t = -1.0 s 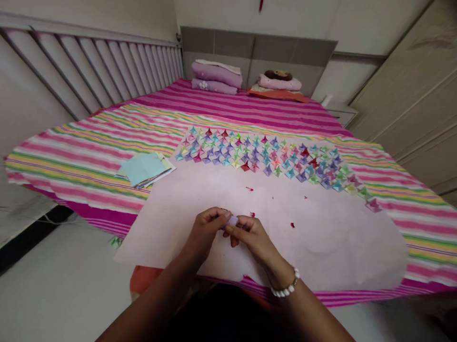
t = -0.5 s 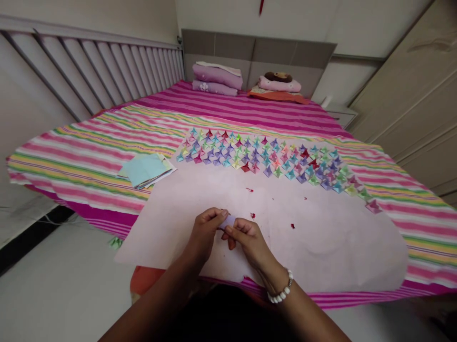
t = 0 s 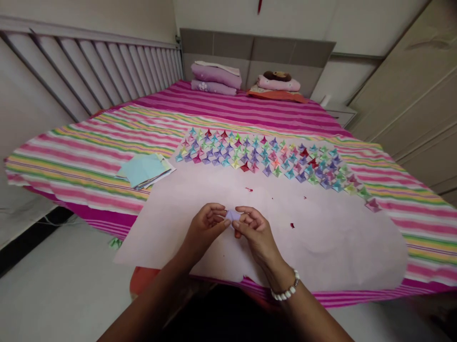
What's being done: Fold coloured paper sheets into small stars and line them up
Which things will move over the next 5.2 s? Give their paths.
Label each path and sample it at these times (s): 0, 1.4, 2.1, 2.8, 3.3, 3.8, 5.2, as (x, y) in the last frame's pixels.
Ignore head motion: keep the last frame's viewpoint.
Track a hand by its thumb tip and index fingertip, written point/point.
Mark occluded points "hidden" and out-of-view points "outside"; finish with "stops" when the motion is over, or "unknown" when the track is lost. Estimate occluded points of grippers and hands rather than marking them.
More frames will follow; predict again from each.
left hand: (231, 221)/(224, 211) (227, 221)/(229, 222) (235, 224)/(229, 220) (229, 217)/(225, 204) (226, 214)/(220, 205) (228, 217)/(226, 223) (230, 221)/(229, 218)
right hand: (232, 223)/(235, 210) (235, 223)/(237, 221) (233, 220)/(235, 218) (234, 218)/(236, 199) (238, 214)/(241, 194) (239, 220)/(235, 203) (233, 222)/(235, 218)

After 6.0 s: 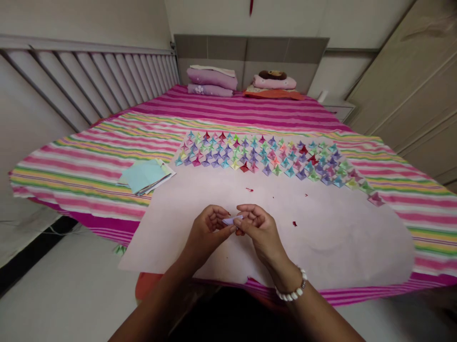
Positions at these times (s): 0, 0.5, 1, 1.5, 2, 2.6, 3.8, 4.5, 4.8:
lavender paper star: (231, 220) (233, 219) (233, 220) (234, 222) (233, 220) (235, 216) (235, 194) stops
left hand: (237, 226)/(227, 216) (234, 224)/(232, 215) (231, 222)/(228, 219) (232, 219)/(229, 219) (235, 221)/(235, 225) (229, 214)/(230, 209) (233, 195)/(235, 194) (228, 194)/(229, 194) (227, 196)/(233, 195)
right hand: (234, 221)/(237, 209) (235, 224)/(236, 216) (235, 221)/(235, 218) (233, 222)/(233, 221) (235, 220)/(236, 220) (240, 210)/(240, 209) (238, 194)/(235, 195) (243, 197)/(240, 197) (244, 197)/(240, 197)

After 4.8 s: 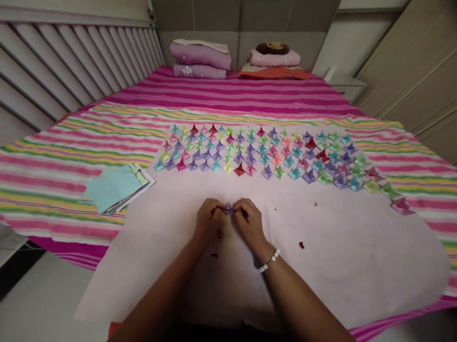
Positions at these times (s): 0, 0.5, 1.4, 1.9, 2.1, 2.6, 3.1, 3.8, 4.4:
left hand: (218, 209)/(225, 209) (222, 211)/(229, 207) (224, 208)/(227, 207) (228, 209)/(227, 204) (229, 211)/(227, 205) (223, 212)/(227, 207) stops

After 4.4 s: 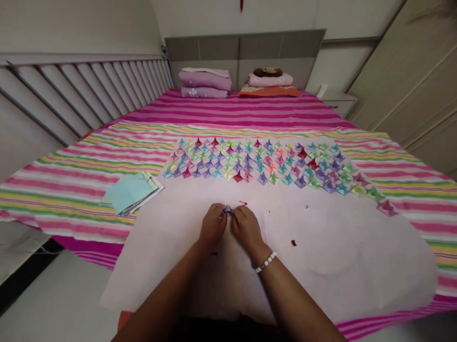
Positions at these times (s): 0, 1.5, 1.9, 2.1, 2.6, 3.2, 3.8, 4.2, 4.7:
lavender paper star: (228, 210) (373, 202) (369, 207) stops
left hand: (224, 213)/(228, 208) (218, 226)/(216, 223) (187, 217)/(190, 214) (164, 210)/(168, 205) (139, 203)/(133, 192) (137, 201)/(134, 195) (155, 192)/(146, 188) (153, 192)/(145, 188) (144, 191)/(146, 189)
right hand: (236, 216)/(229, 215) (380, 212)/(374, 206) (328, 204)/(329, 200) (291, 209)/(291, 204) (249, 215)/(252, 209) stops

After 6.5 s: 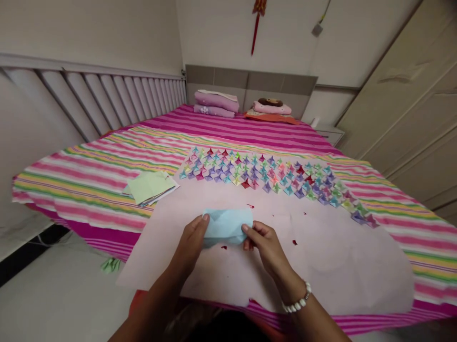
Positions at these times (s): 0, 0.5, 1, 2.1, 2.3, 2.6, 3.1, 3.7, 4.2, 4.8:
light blue paper sheet: (228, 226) (226, 225) (215, 238) (211, 230) (212, 232) (211, 228) (213, 234) (226, 244) (226, 242) (228, 241)
left hand: (211, 214)/(217, 222) (204, 232)/(208, 228) (213, 227)/(216, 223) (208, 224)/(217, 218) (215, 231)/(222, 224) (216, 231)/(224, 225) (225, 242)/(230, 233) (225, 249)/(217, 226) (226, 255)/(226, 235) (228, 254)/(227, 234)
right hand: (243, 225)/(244, 235) (242, 232)/(238, 230) (229, 250)/(239, 220) (233, 253)/(222, 243) (232, 255)/(220, 248) (230, 248)/(226, 246) (228, 243)/(232, 234) (230, 239)/(229, 238) (233, 240)/(232, 242) (236, 241)/(239, 222)

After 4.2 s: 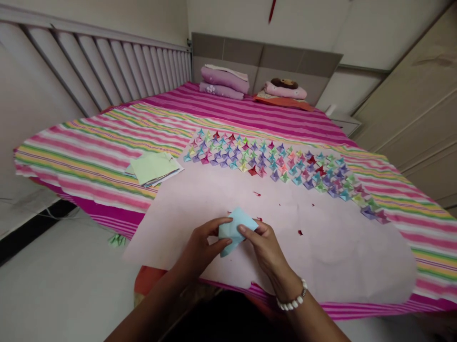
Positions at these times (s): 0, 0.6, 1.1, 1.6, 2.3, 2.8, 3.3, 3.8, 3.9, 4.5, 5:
light blue paper sheet: (236, 229) (237, 228) (238, 241) (238, 238) (235, 232) (234, 227) (231, 229) (235, 230) (233, 223) (232, 214) (229, 221)
left hand: (231, 240)/(232, 220) (233, 239)/(233, 220) (237, 235)/(232, 238) (236, 229)/(229, 239) (232, 224)/(235, 232) (233, 226)/(230, 230) (233, 228)/(229, 214) (230, 227)/(235, 220) (229, 221)/(235, 221) (234, 223)/(237, 223) (235, 224)/(235, 231)
right hand: (240, 226)/(238, 228) (242, 228)/(245, 208) (236, 232)/(238, 215) (252, 208)/(250, 214) (238, 223)/(236, 223) (233, 228)/(233, 224) (235, 227)/(227, 226) (240, 223)/(237, 218) (245, 218)/(236, 217) (236, 227)/(234, 225) (236, 230)/(235, 236)

